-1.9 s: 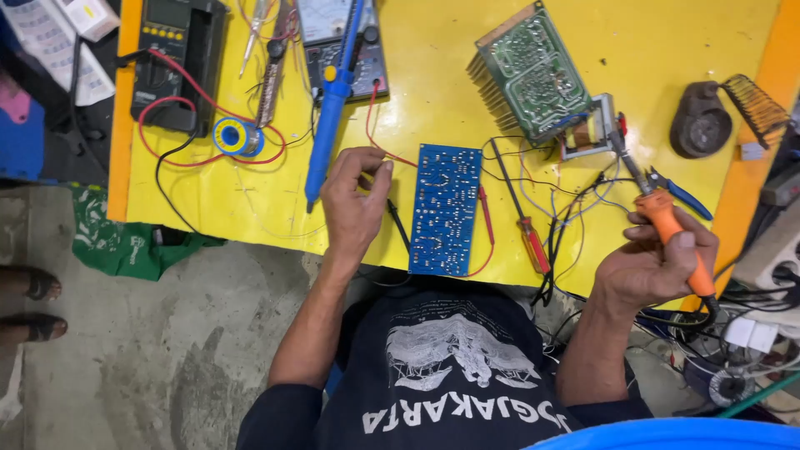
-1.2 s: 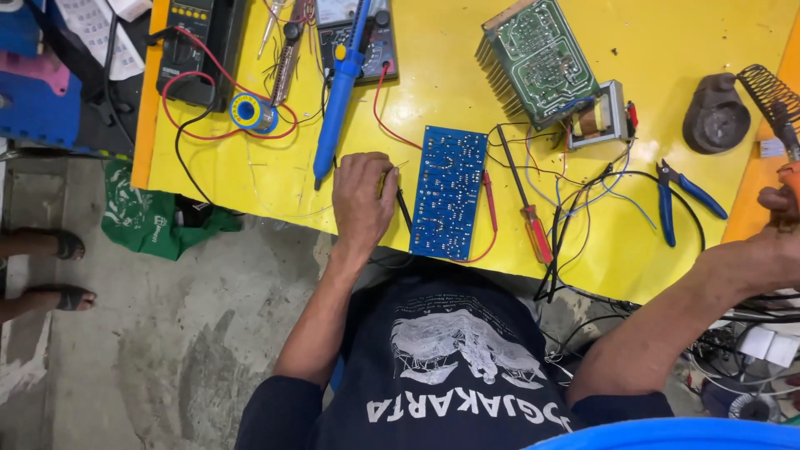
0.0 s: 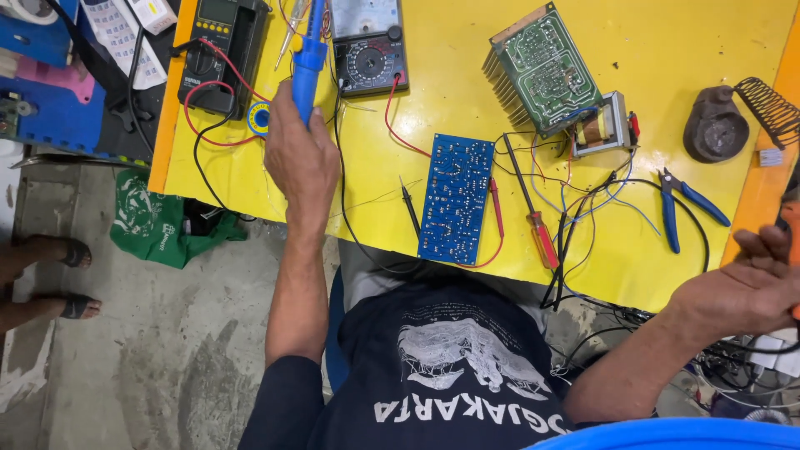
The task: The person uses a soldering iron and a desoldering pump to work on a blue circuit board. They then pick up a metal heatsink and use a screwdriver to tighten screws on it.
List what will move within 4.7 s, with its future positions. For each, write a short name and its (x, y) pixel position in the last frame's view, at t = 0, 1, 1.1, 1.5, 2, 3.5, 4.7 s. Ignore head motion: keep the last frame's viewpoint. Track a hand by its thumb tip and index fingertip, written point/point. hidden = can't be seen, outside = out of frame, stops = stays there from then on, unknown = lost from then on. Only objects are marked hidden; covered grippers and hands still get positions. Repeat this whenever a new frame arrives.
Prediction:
orange soldering iron: (792, 225) (598, 156) (575, 177) (539, 182) (539, 183) (534, 184) (641, 153)
blue desoldering pump: (310, 55) (466, 214) (434, 161) (369, 78) (388, 83) (399, 81) (458, 228)
left hand: (316, 110)/(289, 82) (462, 239)/(448, 213) (430, 196)/(443, 159) (363, 89)/(373, 35) (355, 103)/(397, 46) (387, 106)/(405, 57) (441, 240)/(448, 225)
right hand: outside/(797, 230) (615, 190)/(622, 160) (594, 191)/(597, 178) (554, 191)/(554, 180) (555, 191)/(553, 181) (549, 197)/(548, 183) (665, 210)/(672, 166)

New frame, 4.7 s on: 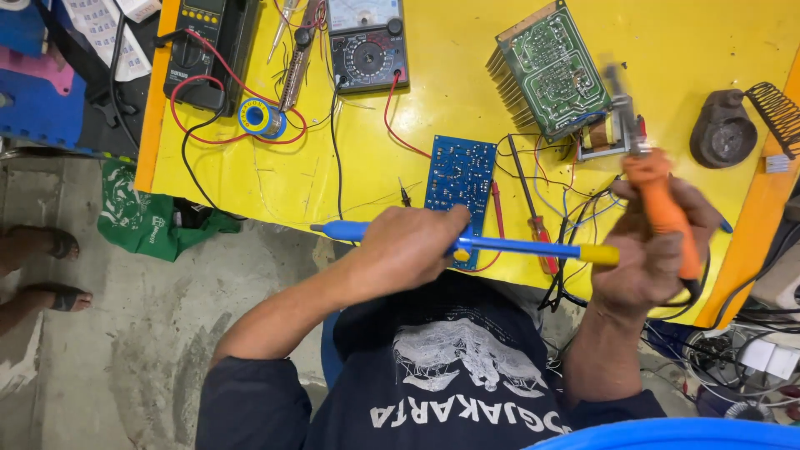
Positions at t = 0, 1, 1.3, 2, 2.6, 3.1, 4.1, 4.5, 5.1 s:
orange soldering iron: (649, 172) (539, 191) (538, 191) (537, 191) (529, 192) (528, 192) (532, 189) (532, 188) (710, 178)
blue desoldering pump: (456, 241) (361, 97) (381, 102) (393, 108) (393, 105) (381, 97) (380, 95) (391, 98) (434, 188)
left hand: (438, 252)/(446, 237) (354, 120)/(371, 61) (379, 126)/(395, 70) (396, 132)/(408, 77) (394, 125)/(408, 73) (379, 119)/(392, 65) (376, 110)/(385, 63) (390, 114)/(401, 68) (443, 209)/(438, 171)
right hand: (671, 235)/(680, 186) (553, 201)/(553, 188) (553, 201)/(552, 188) (552, 201)/(550, 187) (541, 209)/(545, 192) (538, 211)/(545, 193) (547, 201)/(551, 187) (547, 201)/(551, 187) (718, 241)/(732, 200)

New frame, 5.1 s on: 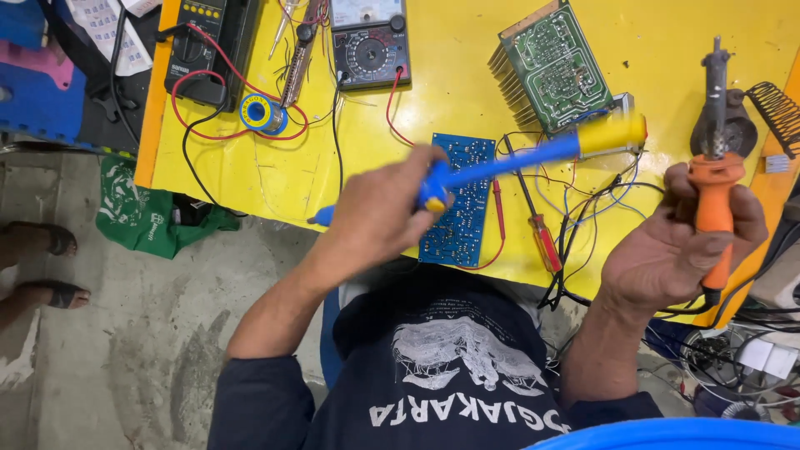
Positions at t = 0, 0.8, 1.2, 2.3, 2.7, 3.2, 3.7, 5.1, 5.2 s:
orange soldering iron: (715, 175) (582, 187) (546, 201) (530, 192) (530, 189) (528, 191) (526, 193) outside outside
blue desoldering pump: (438, 184) (296, 102) (314, 95) (377, 112) (375, 110) (368, 99) (380, 96) (406, 84) (416, 78)
left hand: (447, 205)/(442, 167) (354, 93)/(340, 78) (284, 108)/(326, 59) (374, 130)/(385, 84) (372, 126)/(382, 81) (363, 113)/(374, 70) (374, 106)/(386, 67) (415, 96)/(414, 56) (428, 88)/(433, 51)
right hand: (722, 238)/(737, 198) (603, 207)/(603, 186) (568, 212)/(564, 200) (549, 203)/(547, 190) (546, 199)/(545, 187) (542, 206)/(544, 190) (541, 207)/(546, 193) outside outside

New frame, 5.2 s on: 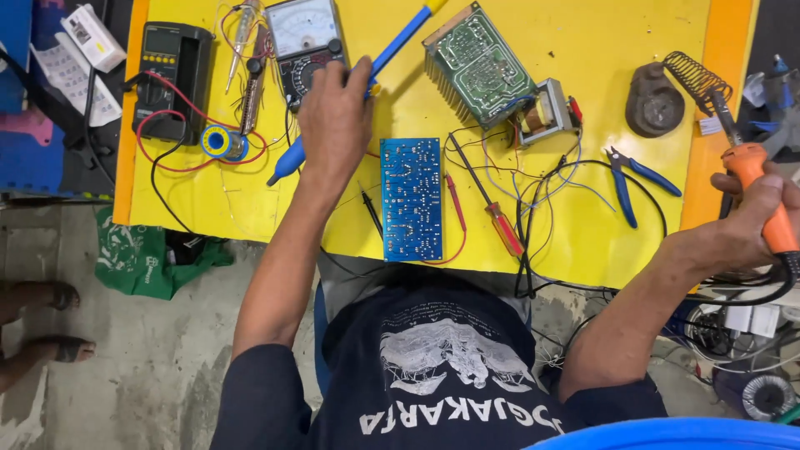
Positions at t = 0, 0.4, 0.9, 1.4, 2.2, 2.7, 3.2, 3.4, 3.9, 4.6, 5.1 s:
orange soldering iron: (746, 162) (748, 179) (748, 181) (728, 124) stops
blue desoldering pump: (356, 87) (397, 92) stops
blue circuit board: (411, 200) (411, 200) (414, 190) (393, 197) (395, 215) (401, 220) (392, 211) (393, 212) (408, 205) (404, 215) (419, 214)
left hand: (368, 95)/(364, 60) (393, 118)/(381, 93) (442, 190)/(412, 143) (387, 176)/(394, 141) (389, 210)/(411, 164) (396, 214)/(406, 158) (380, 195)/(414, 157) (387, 204)/(413, 160) (420, 239)/(391, 159) (411, 240)/(402, 172) (426, 233)/(426, 167)
right hand: (768, 184)/(763, 176) (773, 200)/(755, 184) (777, 202)/(770, 189) (741, 134)/(737, 127) (434, 167)/(429, 157) (435, 172)/(431, 170) (424, 165)/(422, 161) (421, 165)/(420, 157) (436, 175)/(432, 163) (433, 179)/(429, 171) (450, 175)/(446, 169)

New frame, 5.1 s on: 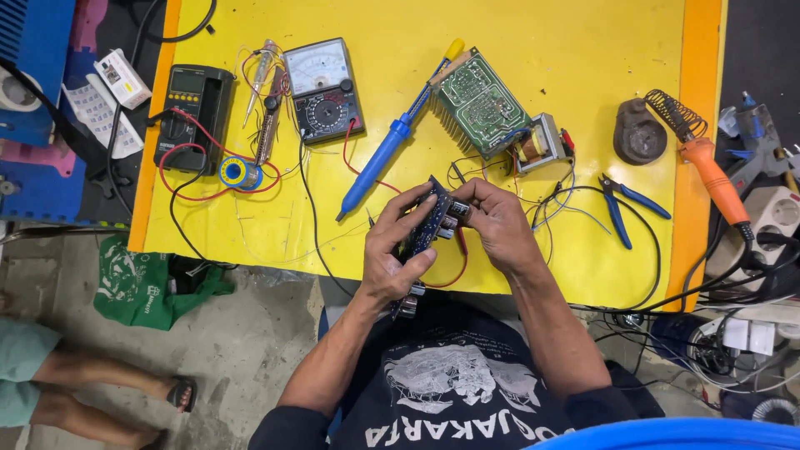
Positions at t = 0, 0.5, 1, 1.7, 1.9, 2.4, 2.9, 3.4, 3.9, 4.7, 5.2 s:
blue circuit board: (425, 240) (431, 238) (363, 204) (334, 167) stops
metal heatsink with green circuit board: (479, 103) (479, 103) (479, 103) (479, 103) (479, 103) (479, 103) (479, 103) (479, 103) (479, 103) (481, 103) (467, 121)
small black capacitor: (459, 209) (466, 207) (493, 183) (503, 196) (489, 203) (461, 211) (453, 229) hidden hidden hidden hidden
left hand: (434, 256)/(433, 196) (439, 249)/(442, 191) (345, 188)/(340, 151) (300, 155)/(272, 128) (330, 147)/(287, 118) (415, 200)/(413, 178) (453, 228)/(454, 229) (394, 199)/(403, 209) (425, 112)/(419, 102) (451, 106)/(427, 83) (427, 134)/(422, 115)
right hand: (453, 203)/(449, 198) (463, 203)/(458, 198) (506, 183)/(505, 184) (512, 199)/(515, 199) (493, 205)/(499, 205) (474, 217)/(469, 215) (461, 232)/(459, 227) (516, 204)/(512, 203) (523, 77)/(530, 83) (519, 80)/(519, 78) (512, 134)/(512, 130)

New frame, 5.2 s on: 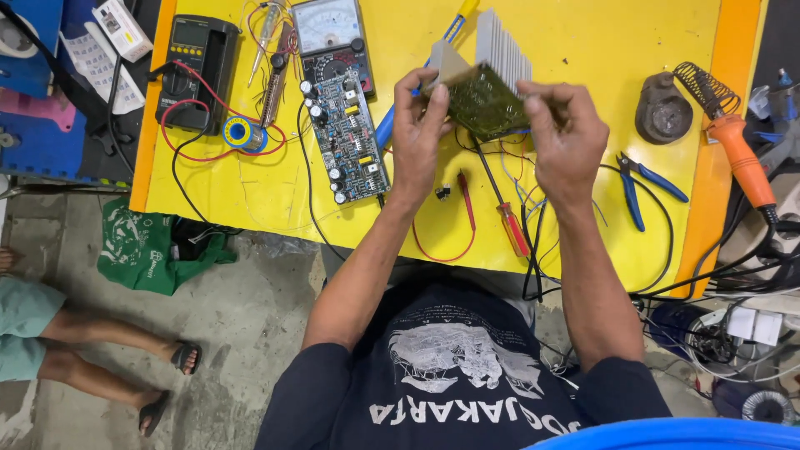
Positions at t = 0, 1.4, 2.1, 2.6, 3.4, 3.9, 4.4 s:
metal heatsink with green circuit board: (482, 85) (471, 134) (474, 152) (470, 157) (491, 199) stops
left hand: (441, 94)/(436, 75) (435, 134)/(435, 102) (442, 153)/(436, 119) (443, 156)/(432, 133) (467, 209)/(474, 194) (464, 221)/(450, 181) (459, 229)/(457, 205)
right hand: (531, 97)/(531, 93) (527, 195)/(525, 190) (608, 152)/(612, 152) (569, 80)/(576, 88) (526, 196)/(532, 189) (513, 213)/(511, 204) (498, 220)/(500, 212)

